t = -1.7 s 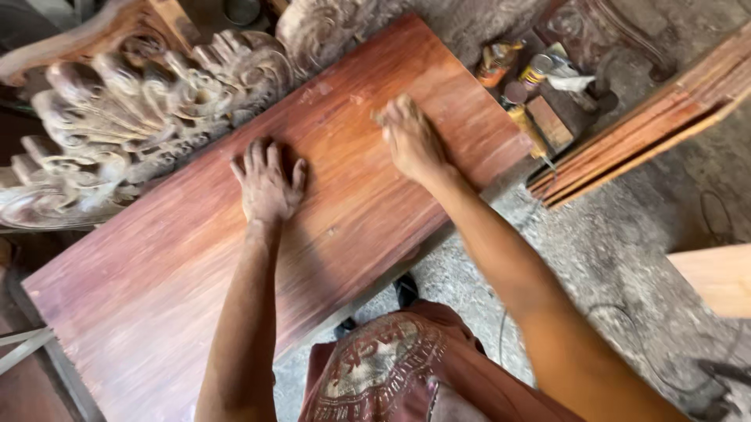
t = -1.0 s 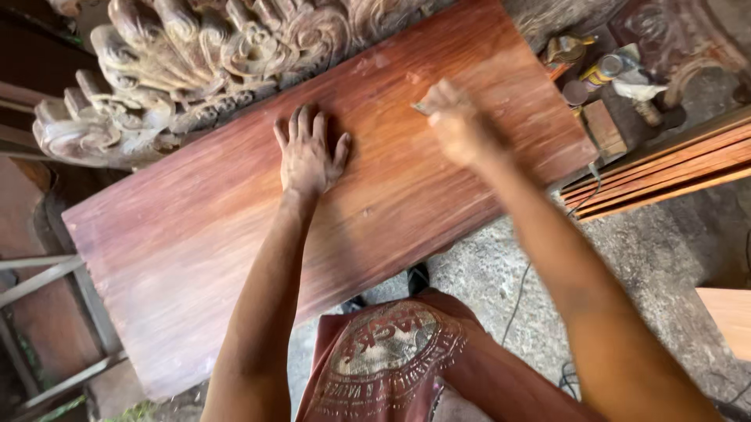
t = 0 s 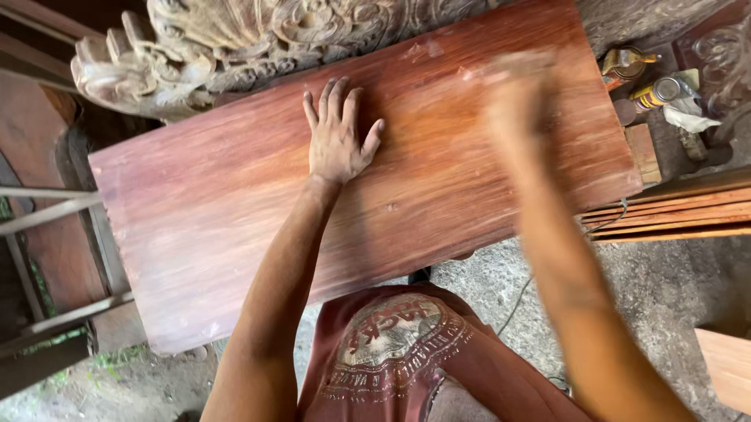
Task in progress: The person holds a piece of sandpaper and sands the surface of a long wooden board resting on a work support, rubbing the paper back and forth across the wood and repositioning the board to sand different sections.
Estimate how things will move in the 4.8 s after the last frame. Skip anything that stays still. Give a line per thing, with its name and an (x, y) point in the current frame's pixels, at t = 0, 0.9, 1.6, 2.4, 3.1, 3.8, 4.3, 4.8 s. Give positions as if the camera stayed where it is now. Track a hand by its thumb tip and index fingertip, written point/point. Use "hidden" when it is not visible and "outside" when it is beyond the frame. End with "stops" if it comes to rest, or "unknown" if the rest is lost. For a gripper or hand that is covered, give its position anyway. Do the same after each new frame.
folded piece of sandpaper: (520, 64) (437, 53) (481, 25) (440, 42) (394, 66) (520, 13) (526, 31) (433, 56)
left hand: (379, 121)/(355, 88) (374, 117)/(344, 83) stops
right hand: (497, 78)/(494, 67) (429, 71)/(424, 60) (452, 55)/(446, 43) (450, 46)/(438, 51) (411, 73)/(413, 59) (454, 59)/(456, 52) (476, 45)/(480, 43) (422, 75)/(426, 60)

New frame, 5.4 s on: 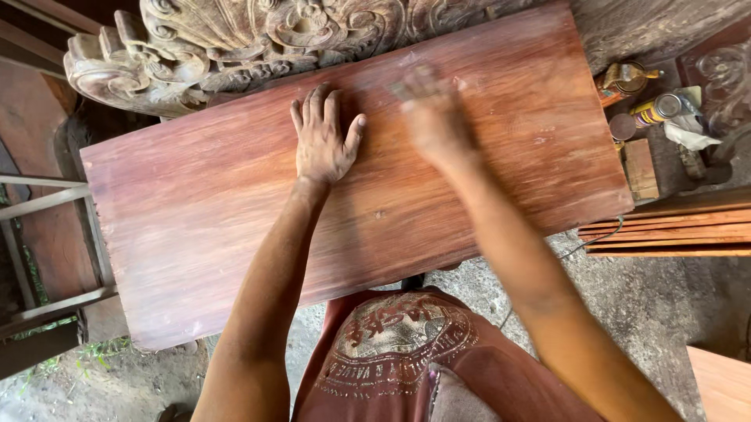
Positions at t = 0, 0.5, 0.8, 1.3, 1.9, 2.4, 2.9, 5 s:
folded piece of sandpaper: (414, 86) (563, 29) (516, 29) (525, 52) (595, 122) (257, 296) (327, 260) (372, 104)
left hand: (364, 117)/(337, 91) (366, 118)/(338, 90) (366, 117)/(339, 91) (361, 114)/(334, 88) (340, 236)/(335, 192) (165, 265)/(146, 239) (319, 261)/(344, 250) (405, 118)/(408, 81)
right hand: (445, 92)/(439, 85) (518, 57)/(522, 59) (503, 43)/(498, 34) (483, 93)/(474, 83) (543, 147)/(541, 140) (261, 314)/(254, 310) (321, 249)/(330, 230) (452, 29)/(459, 8)

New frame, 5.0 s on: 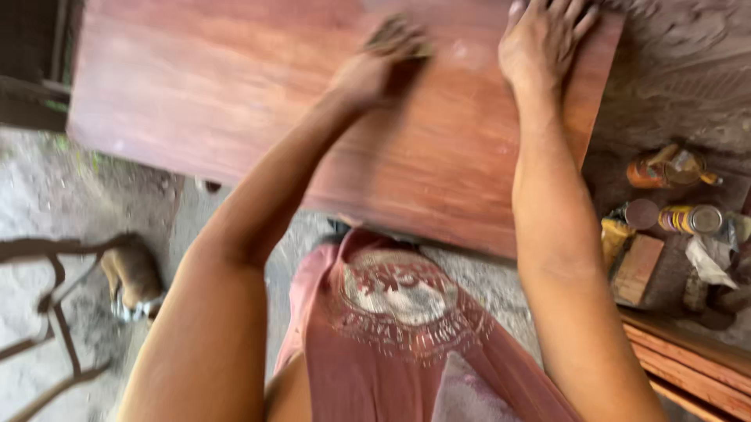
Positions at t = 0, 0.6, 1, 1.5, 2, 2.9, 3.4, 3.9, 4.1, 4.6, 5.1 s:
folded piece of sandpaper: (400, 41) (462, 48) (221, 49) (160, 79) (184, 52) (331, 65) (326, 53) (120, 34) (251, 36) (384, 48) (368, 48)
left hand: (426, 74)/(449, 37) (452, 78)/(467, 41) (273, 67)/(275, 35) (206, 86)/(206, 48) (205, 64)/(206, 34) (303, 84)/(323, 50) (308, 69)/(319, 34) (159, 32)/(143, 14) (244, 52)/(239, 23) (367, 89)/(394, 61) (347, 83)/(366, 54)
right hand: outside outside outside outside (423, 12)/(430, 2) (466, 24)/(466, 16) (476, 26)/(473, 18) (478, 27)/(475, 19) (474, 26)/(472, 19) (465, 21)/(466, 18) (461, 24)/(458, 17)

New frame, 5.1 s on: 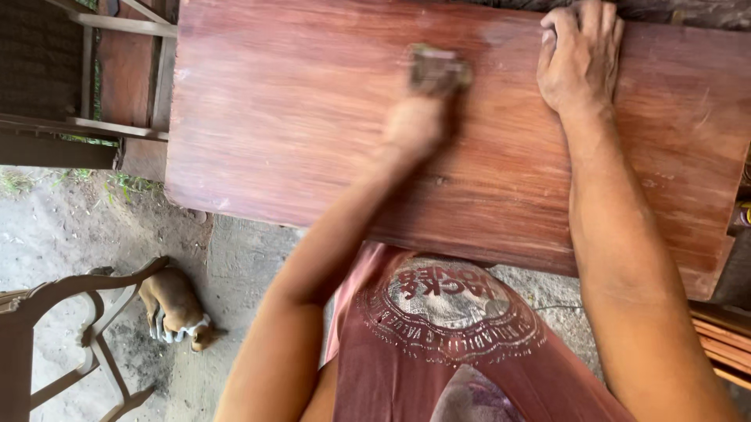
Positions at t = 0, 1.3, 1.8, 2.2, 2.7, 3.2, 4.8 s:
folded piece of sandpaper: (439, 69) (479, 82) (458, 76) (456, 77) (425, 61) (337, 46) (274, 54)
left hand: (418, 106)/(433, 75) (442, 109)/(462, 79) (427, 104)/(442, 67) (422, 99)/(432, 62) (419, 87)/(435, 50) (370, 82)/(375, 45) (320, 66)/(312, 23)

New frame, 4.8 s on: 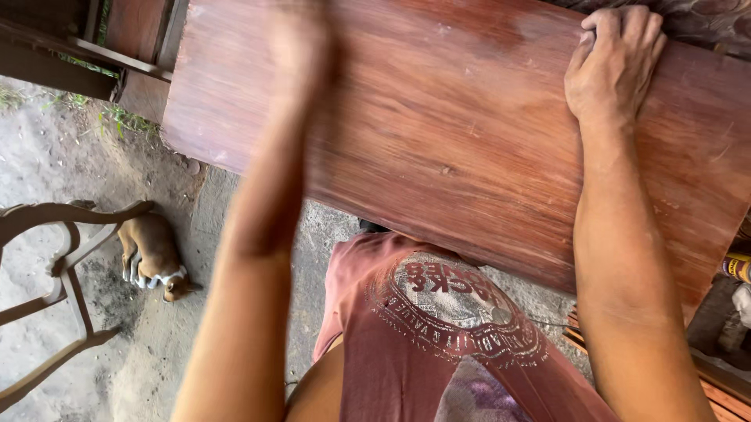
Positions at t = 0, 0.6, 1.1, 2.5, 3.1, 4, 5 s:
folded piece of sandpaper: (298, 5) outside hidden (273, 138) (301, 116) outside outside
left hand: (344, 28)/outside outside outside (265, 137)/(250, 126) (280, 110)/(274, 93) (254, 21)/(247, 44) (246, 13)/(220, 10)
right hand: (594, 44)/(592, 39) (610, 55)/(607, 48) (627, 63)/(622, 56) (458, 72)/(479, 50) (308, 110)/(311, 111) outside outside

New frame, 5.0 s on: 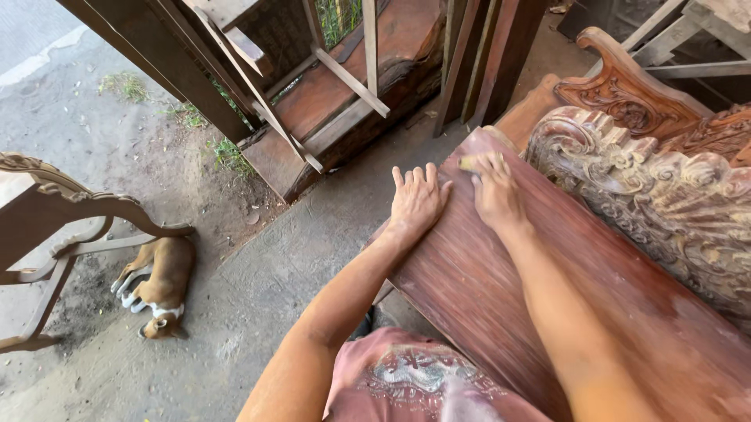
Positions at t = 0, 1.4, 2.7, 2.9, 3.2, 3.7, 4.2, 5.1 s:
folded piece of sandpaper: (479, 164) (475, 137) (480, 146) (473, 159) (473, 150) (421, 205) (450, 195) (437, 176)
left hand: (450, 184)/(429, 172) (453, 186)/(427, 180) (452, 186)/(432, 182) (453, 189)/(434, 186) (452, 188)/(432, 184) (376, 159)/(368, 149) (353, 203)/(346, 190) (420, 228)/(395, 207)
right hand: (465, 165)/(468, 147) (463, 146)/(470, 127) (468, 157)/(466, 143) (464, 161)/(469, 144) (467, 160)/(474, 141) (420, 212)/(421, 195) (438, 217)/(429, 209) (435, 198)/(434, 186)

